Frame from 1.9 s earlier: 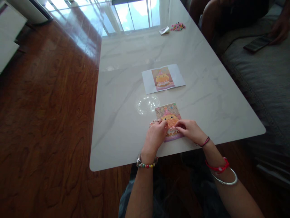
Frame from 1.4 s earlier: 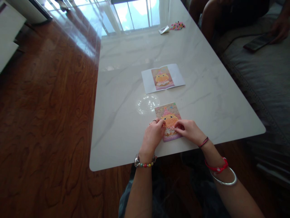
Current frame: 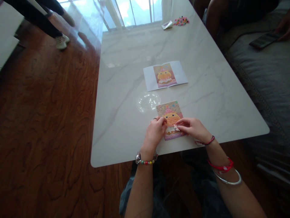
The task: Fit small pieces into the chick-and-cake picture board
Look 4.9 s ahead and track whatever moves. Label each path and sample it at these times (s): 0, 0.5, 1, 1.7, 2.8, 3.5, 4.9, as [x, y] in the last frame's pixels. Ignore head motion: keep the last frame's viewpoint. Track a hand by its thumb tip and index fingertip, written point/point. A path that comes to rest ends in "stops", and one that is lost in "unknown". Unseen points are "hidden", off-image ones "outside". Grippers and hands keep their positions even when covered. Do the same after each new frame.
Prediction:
small pink-and-white puzzle piece: [176, 128] [180, 126] [184, 123] [175, 127] [171, 129] [168, 128] [169, 127]
right hand: [178, 128]/[176, 126] [179, 128]/[178, 125] [185, 124]/[180, 123] [179, 127]/[176, 127] [173, 129]/[172, 130] [171, 129]/[169, 129] [172, 128]/[169, 128]

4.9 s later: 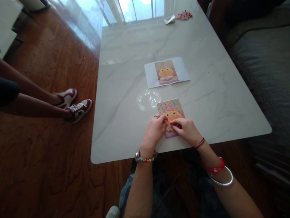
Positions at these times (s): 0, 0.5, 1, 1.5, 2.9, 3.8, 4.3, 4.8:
small pink-and-white puzzle piece: [170, 125] [173, 125] [174, 124] [178, 125] [191, 114] stops
small cream-and-orange puzzle piece: hidden hidden hidden hidden [152, 123] [160, 123] [168, 128] [167, 128]
left hand: [165, 124]/[168, 122] [165, 124]/[168, 122] [165, 123]/[168, 122] [166, 123]/[168, 122] [149, 123]/[151, 118] [162, 122]/[162, 118] [164, 125]/[165, 120] [163, 126]/[165, 121]
right hand: [172, 126]/[169, 126] [175, 125]/[173, 125] [177, 125]/[173, 123] [179, 127]/[180, 127] [191, 116]/[191, 115] [179, 124]/[176, 124] [174, 125]/[171, 125] [173, 125]/[169, 127]

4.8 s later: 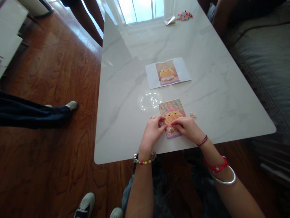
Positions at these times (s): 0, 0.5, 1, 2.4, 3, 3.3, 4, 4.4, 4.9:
small cream-and-orange puzzle piece: [169, 128] [169, 128] [169, 129] [171, 129] [170, 129] [171, 129] [192, 121] [180, 125] [187, 122]
small pink-and-orange puzzle piece: [159, 119] [159, 119] [159, 119] [159, 119] [160, 120] [160, 119] [172, 126] [177, 124] [169, 118]
left hand: [165, 127]/[167, 121] [165, 126]/[167, 121] [165, 126]/[167, 121] [157, 119]/[157, 116] [159, 121]/[159, 119] [160, 120]/[161, 120] [171, 127]/[174, 127] [177, 125]/[178, 125] [170, 118]/[170, 116]
right hand: [174, 125]/[171, 127] [173, 126]/[171, 127] [174, 125]/[172, 128] [186, 118]/[185, 117] [173, 129]/[171, 128] [175, 128]/[172, 128] [193, 119]/[190, 118] [182, 125]/[180, 124] [188, 123]/[186, 122]

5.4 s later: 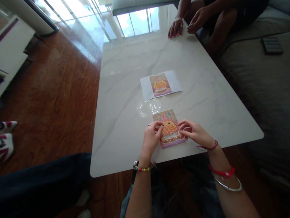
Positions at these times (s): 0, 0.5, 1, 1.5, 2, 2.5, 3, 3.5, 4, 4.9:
small cream-and-orange puzzle piece: [179, 132] [176, 130] [177, 130] [175, 132] [173, 134] [175, 135] [174, 135] hidden hidden hidden
small pink-and-orange puzzle piece: [162, 127] [162, 127] [163, 127] [163, 127] hidden hidden hidden hidden [158, 126] [168, 134]
left hand: [163, 127]/[164, 126] [163, 128]/[164, 126] [163, 128]/[164, 127] [163, 129]/[164, 127] [168, 131]/[167, 127] [172, 133]/[169, 128] [171, 134]/[168, 127] [172, 134]/[169, 128] [157, 125]/[156, 125] [168, 137]/[169, 135]
right hand: [181, 132]/[178, 128] [180, 131]/[173, 124] [180, 132]/[174, 120] [178, 133]/[173, 123] [177, 132]/[171, 125] [179, 135]/[174, 132] [178, 141]/[174, 136] [187, 131]/[183, 126] [184, 126]/[181, 123] [175, 136]/[170, 127]

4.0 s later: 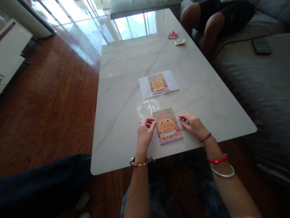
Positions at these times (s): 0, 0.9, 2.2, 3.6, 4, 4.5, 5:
small pink-and-white puzzle piece: [180, 119] [180, 119] [180, 119] [180, 119] [180, 119] [182, 126] [163, 135]
small pink-and-orange puzzle piece: [156, 123] [166, 131] [160, 132] [164, 135] [164, 135] hidden hidden
left hand: [156, 122]/[154, 122] [167, 133]/[167, 131] [157, 131]/[159, 129] [161, 134]/[159, 129] [161, 133]/[159, 128] [155, 127]/[154, 125] [164, 133]/[161, 128]
right hand: [182, 123]/[178, 119] [173, 132]/[168, 124] [173, 134]/[172, 133] [166, 133]/[166, 136] [172, 135]/[168, 133] [183, 126]/[183, 127] [169, 134]/[168, 136]

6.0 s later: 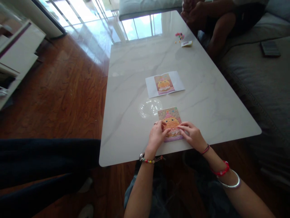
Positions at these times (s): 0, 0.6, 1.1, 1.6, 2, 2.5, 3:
left hand: [168, 129]/[165, 126] [162, 136]/[161, 126] [158, 112]/[150, 96] [157, 120]/[152, 106] unknown
right hand: [181, 131]/[177, 127] [183, 137]/[181, 125] [178, 107]/[177, 90] [179, 117]/[176, 101] [180, 121]/[176, 104] [177, 126]/[171, 107] [173, 126]/[167, 110]

